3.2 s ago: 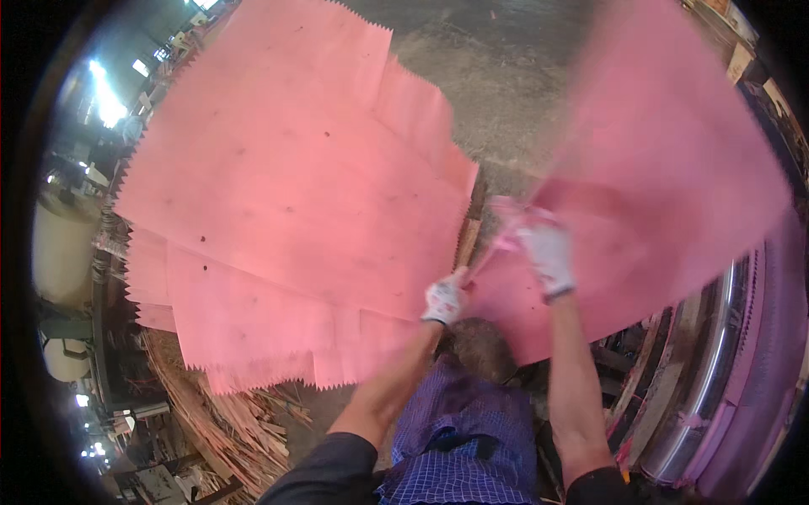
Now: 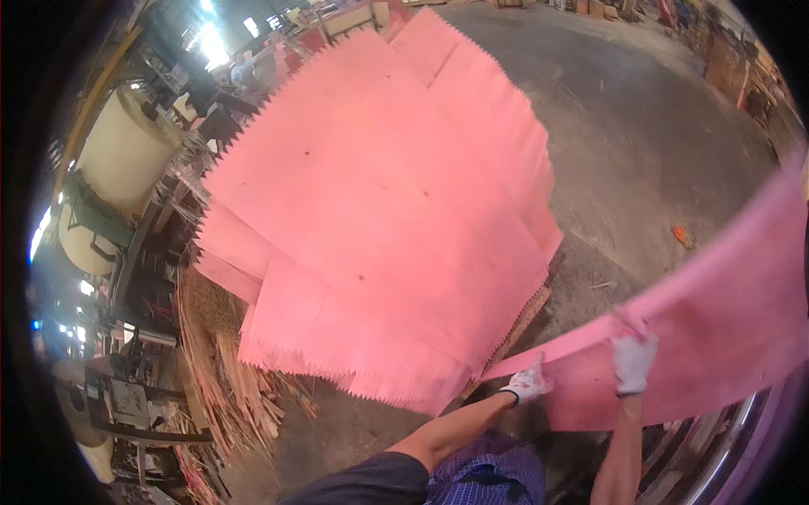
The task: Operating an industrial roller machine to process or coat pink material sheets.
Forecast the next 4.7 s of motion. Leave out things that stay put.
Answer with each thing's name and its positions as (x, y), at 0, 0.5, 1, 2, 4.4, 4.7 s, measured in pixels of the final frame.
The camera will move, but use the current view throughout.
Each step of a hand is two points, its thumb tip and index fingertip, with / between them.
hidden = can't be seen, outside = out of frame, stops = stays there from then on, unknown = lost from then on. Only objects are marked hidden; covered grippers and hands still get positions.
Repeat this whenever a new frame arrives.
pink veneer sheet: (702, 328) (353, 194) (646, 318) stops
left hand: (548, 382)/(534, 354) (444, 330)/(440, 320) (498, 351)/(491, 335) (549, 368)/(548, 345) (510, 304)/(515, 287) (593, 305)/(596, 293)
right hand: (617, 335)/(615, 322) (497, 307)/(499, 289) (612, 474)/(627, 473) outside outside outside/(651, 497)

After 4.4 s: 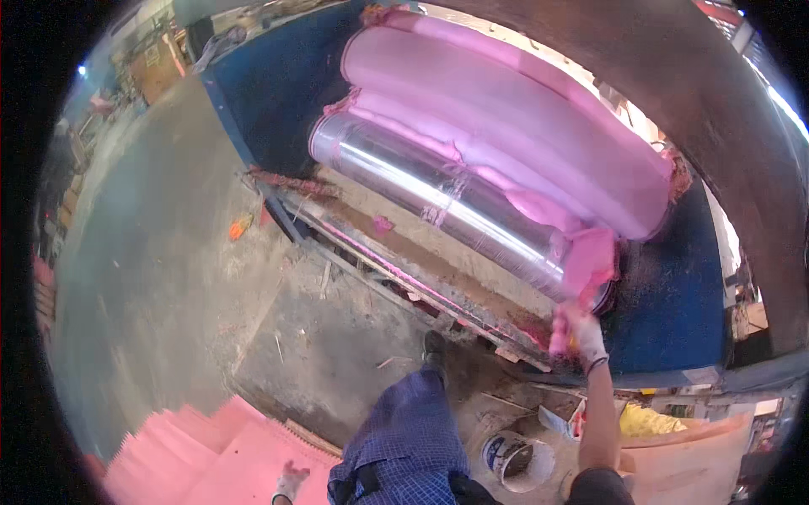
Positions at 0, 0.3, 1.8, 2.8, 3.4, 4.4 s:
glue-covered scraper with orange handle: (587, 271) (567, 266) (582, 83) (584, 298) (555, 233) (593, 111)
left hand: (305, 473)/(290, 462) (287, 423)/(277, 411) (375, 405)/(368, 402) (319, 464)/(312, 464) (358, 395)/(341, 387) (300, 318)/(292, 314)
right hand: (566, 307)/(558, 316) (537, 298)/(521, 302) (619, 122)/(608, 115) (583, 347)/(583, 358) (524, 266)/(517, 270) (579, 174)/(591, 173)

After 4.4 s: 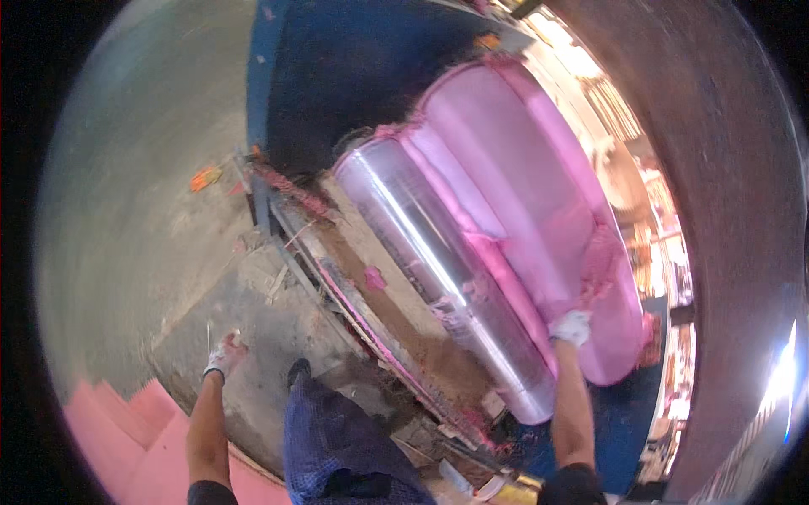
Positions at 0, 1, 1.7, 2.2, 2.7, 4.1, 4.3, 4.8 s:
pink veneer sheet: hidden hidden hidden hidden hidden (388, 355) (376, 359) (344, 428)
glue-covered scraper with orange handle: (597, 268) (485, 394) (487, 434) (488, 463) (488, 463) hidden hidden hidden
left hand: (236, 359)/(222, 345) outside outside outside outside outside outside (345, 499)/(316, 490)
right hand: (557, 312)/(566, 314) (493, 421)/(487, 415) (430, 476)/(423, 463) outside (447, 501)/(447, 501) (486, 408)/(461, 404) (495, 387)/(468, 383) (385, 447)/(383, 432)

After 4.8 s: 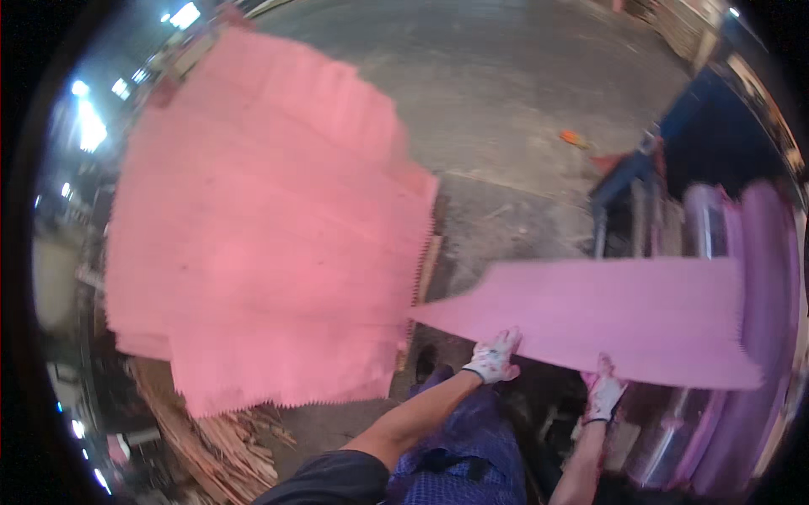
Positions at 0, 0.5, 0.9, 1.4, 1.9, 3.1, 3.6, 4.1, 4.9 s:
pink veneer sheet: (607, 316) (318, 212) (251, 217) (242, 217) (242, 217) (242, 217) (242, 217) hidden hidden
pink veneer sheet: hidden (664, 352) (664, 352) (553, 289) (442, 123) (250, 220) (250, 220) hidden hidden
pink veneer sheet: hidden hidden hidden hidden hidden (530, 311) (265, 205) (293, 222) (300, 209)
pink veneer sheet: hidden hidden hidden hidden hidden hidden (652, 362) (633, 314) (627, 246)
left hand: (511, 367)/(513, 334) (223, 241)/(210, 229) (287, 255)/(279, 241) (485, 368)/(483, 336) (419, 316)/(408, 297) (496, 374)/(501, 341) (269, 267)/(266, 258) (250, 265)/(240, 237) (443, 324)/(430, 305)
right hand: (604, 360)/(608, 355) (451, 259)/(442, 248) (644, 409)/(640, 398) (624, 370)/(614, 359) (375, 256)/(376, 247) (585, 375)/(594, 364) (392, 236)/(387, 218) (633, 407)/(631, 406) (470, 278)/(469, 261)

